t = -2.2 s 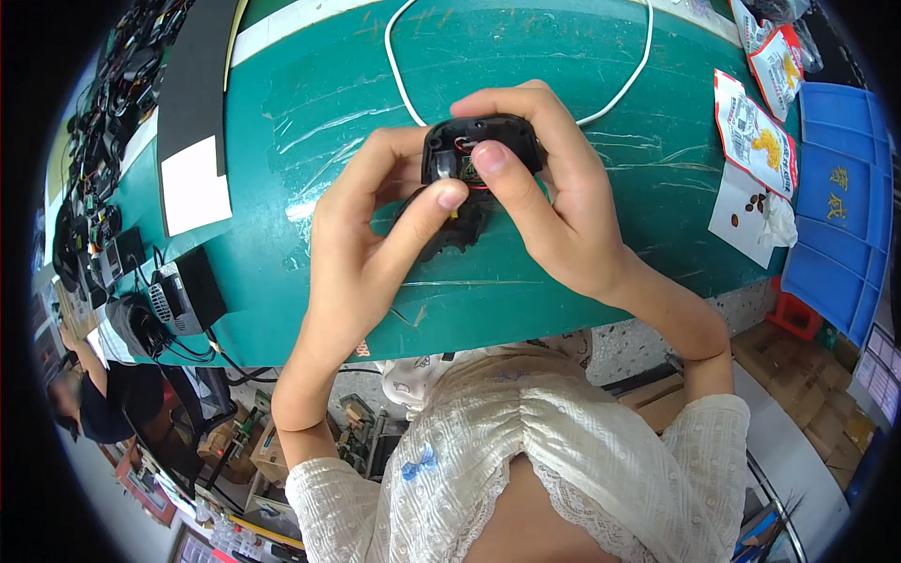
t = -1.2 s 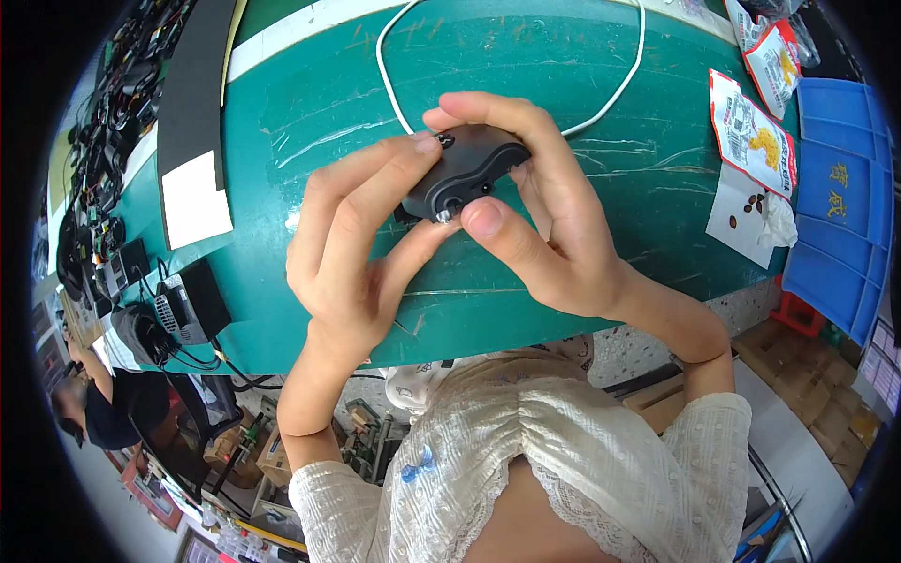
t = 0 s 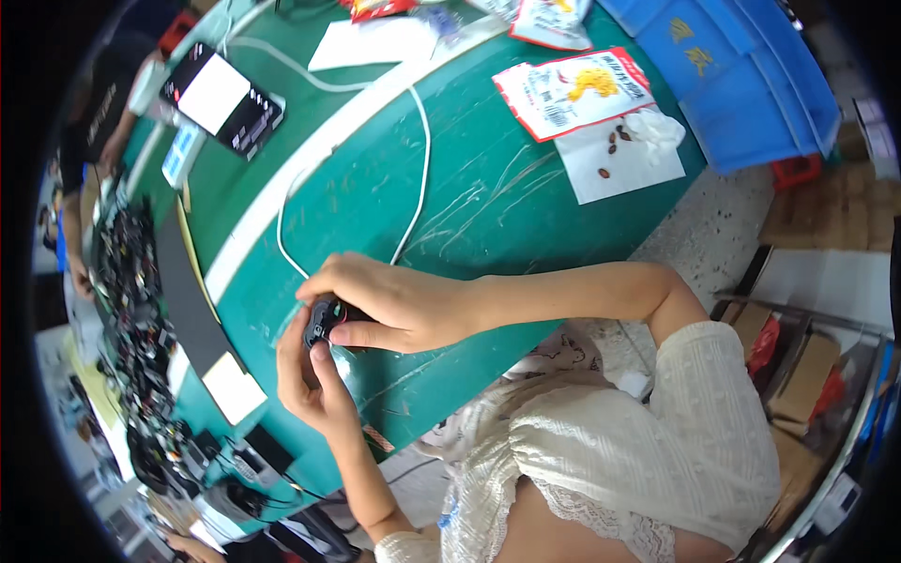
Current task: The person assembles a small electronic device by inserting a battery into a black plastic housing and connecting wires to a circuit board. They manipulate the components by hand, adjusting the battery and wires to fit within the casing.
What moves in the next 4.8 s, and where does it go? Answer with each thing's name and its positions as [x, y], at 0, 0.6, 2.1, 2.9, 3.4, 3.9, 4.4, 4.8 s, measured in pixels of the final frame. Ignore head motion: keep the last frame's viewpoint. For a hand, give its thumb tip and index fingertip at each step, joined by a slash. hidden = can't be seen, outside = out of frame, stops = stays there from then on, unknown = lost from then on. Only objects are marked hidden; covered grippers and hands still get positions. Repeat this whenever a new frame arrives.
black plastic device housing with circuit board and battery: [325, 321] [327, 319] [400, 275] [369, 256] [376, 254] [343, 247] [332, 256] [338, 256]
left hand: [316, 339]/[300, 311] [312, 342]/[294, 303] [389, 290]/[360, 251] [393, 265]/[341, 226] [392, 266]/[338, 227] [371, 260]/[309, 240] [357, 264]/[291, 249] [231, 167]/[228, 161]
right hand: [341, 340]/[312, 302] [333, 337]/[299, 302] [400, 259]/[385, 234] [364, 211]/[360, 223] [376, 210]/[367, 216] [363, 206]/[346, 225] [353, 223]/[314, 250] [359, 208]/[309, 257]

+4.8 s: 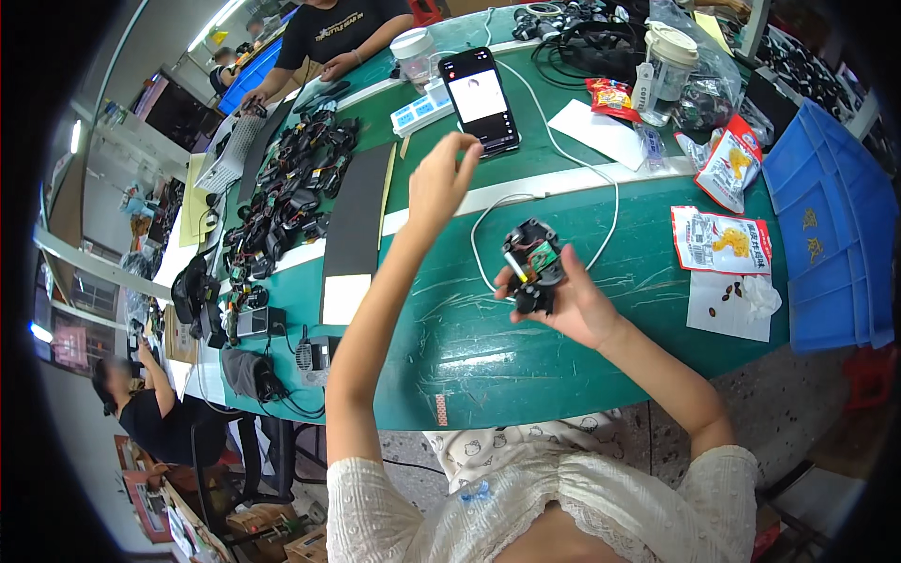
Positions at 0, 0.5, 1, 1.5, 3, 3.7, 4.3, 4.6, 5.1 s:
black plastic device housing with circuit board and battery: [532, 262] [523, 271] [543, 247] [549, 244] [615, 274] [608, 279] [608, 292] [637, 279] hidden
left hand: [479, 156]/[474, 150] [476, 129]/[456, 102] [506, 242]/[504, 214] [492, 243]/[485, 214] [573, 284]/[587, 271] [576, 288]/[576, 283] [583, 296]/[593, 289] [596, 302]/[633, 291] [572, 305]/[585, 270]
right hand: [568, 241]/[508, 251] [563, 243]/[497, 263] [556, 244]/[511, 251] [557, 254]/[518, 279] [587, 318]/[596, 292] [584, 320]/[602, 293] [588, 329]/[615, 273] [620, 319]/[640, 276] unknown

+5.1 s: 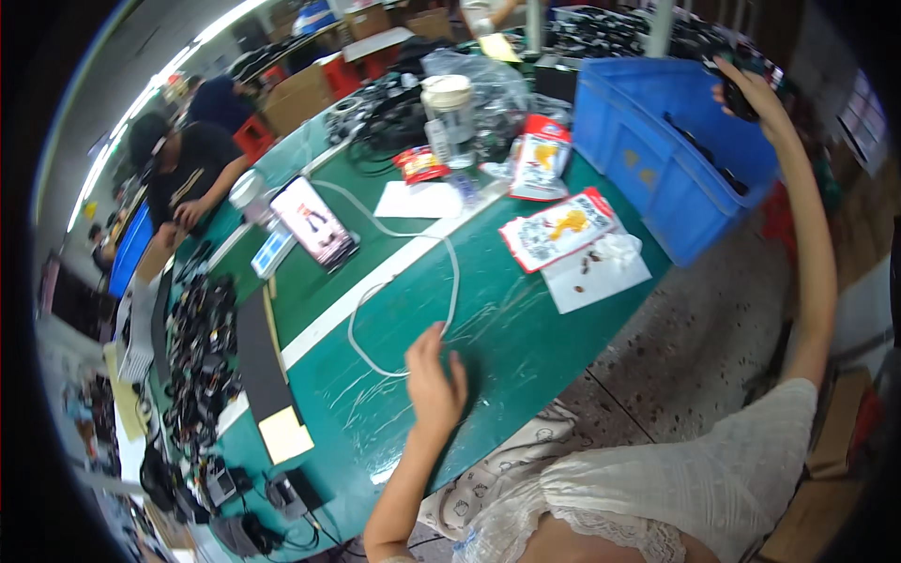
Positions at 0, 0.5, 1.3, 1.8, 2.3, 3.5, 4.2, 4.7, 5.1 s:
black plastic device housing with circuit board and battery: [736, 96] [697, 125] hidden hidden hidden hidden hidden hidden hidden
black plastic device housing with circuit board and battery: hidden hidden hidden hidden hidden [193, 386] [353, 352] [367, 364] [382, 340]
left hand: [455, 353]/[445, 321] [481, 364]/[465, 335] [486, 356]/[472, 331] [388, 392]/[367, 370] [246, 421]/[219, 406] [189, 389]/[174, 383] [316, 355]/[334, 325] [319, 352]/[339, 332] [355, 340]/[368, 319]
right hand: [721, 63]/[720, 87] [675, 118]/[679, 131] unknown

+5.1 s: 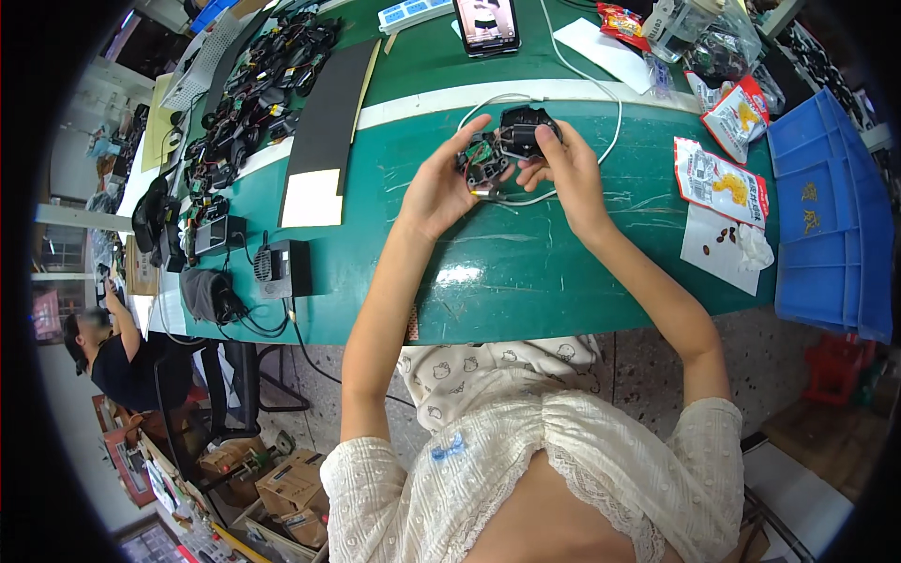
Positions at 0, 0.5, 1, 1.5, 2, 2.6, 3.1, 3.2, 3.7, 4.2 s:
black plastic device housing with circuit board and battery: [493, 152] [491, 145] [478, 143] [474, 145] [483, 159] stops
left hand: [463, 134]/[486, 122] [465, 145]/[488, 124] [461, 140]/[466, 116] [457, 145]/[464, 129] [462, 164]/[478, 145] [466, 163]/[478, 143] [477, 167]/[484, 143] stops
right hand: [541, 129]/[527, 133] [542, 124]/[547, 114] [526, 151]/[549, 127] [534, 145]/[551, 120] [526, 162]/[517, 147] [509, 181]/[515, 162] [513, 176]/[516, 164] [515, 175]/[518, 164] [525, 162]/[513, 151] [516, 171]/[517, 162]

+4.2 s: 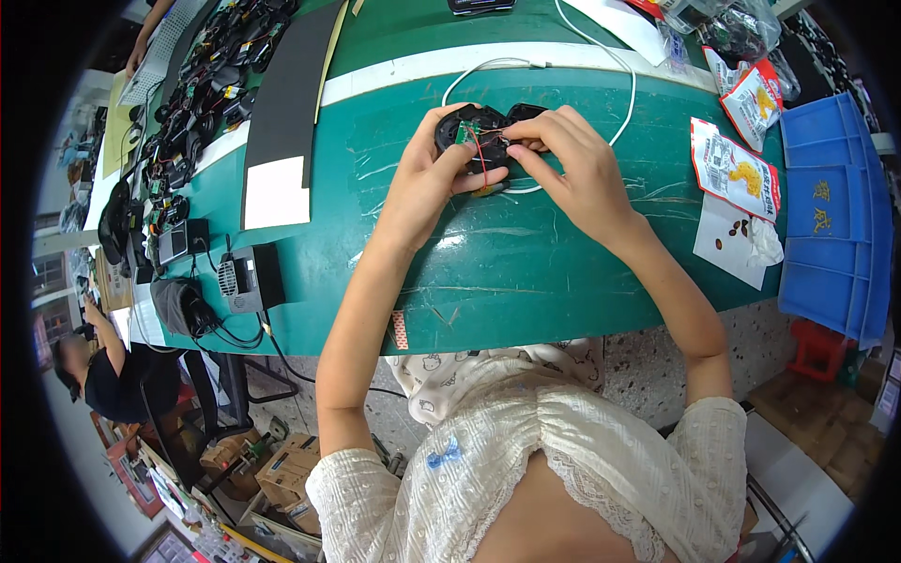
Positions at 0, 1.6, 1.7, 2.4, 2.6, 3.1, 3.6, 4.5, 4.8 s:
left hand: [472, 143]/[477, 111] [482, 156]/[479, 105] [481, 156]/[479, 104] [479, 155]/[469, 105] [485, 152]/[478, 105] [488, 158]/[483, 108] [487, 159]/[481, 106] [488, 164]/[457, 114] [487, 161]/[453, 116]
right hand: [514, 151]/[516, 140] [517, 155]/[531, 145] [517, 156]/[529, 145] [523, 169]/[518, 129] [524, 152]/[524, 129] [528, 146]/[528, 131] stops

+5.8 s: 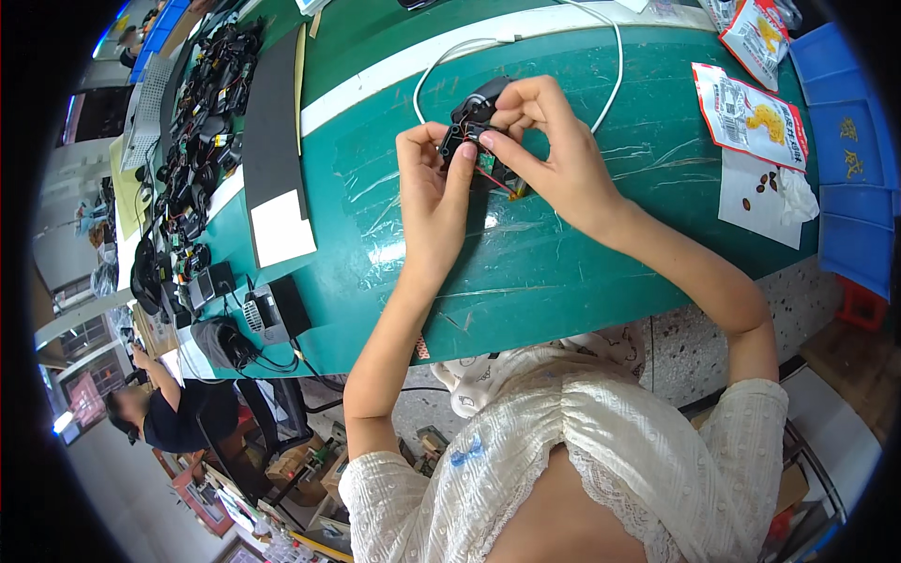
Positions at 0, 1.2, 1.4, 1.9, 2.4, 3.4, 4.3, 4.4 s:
black plastic device housing with circuit board and battery: [476, 135] [484, 159] [485, 167] [477, 168] [475, 145] [460, 142] [434, 125] [434, 124]
left hand: [474, 147]/[454, 132] [485, 177]/[454, 166] [489, 183]/[455, 178] [489, 186]/[448, 183] [475, 165]/[448, 148] [425, 126]/[447, 100] [396, 136]/[423, 97] [397, 136]/[424, 97]
right hand: [489, 138]/[501, 107] [479, 183]/[493, 154] [479, 193]/[494, 165] [477, 194]/[488, 172] [483, 160]/[481, 138] [485, 141]/[494, 86] [475, 212]/[484, 176] [476, 211]/[484, 175]

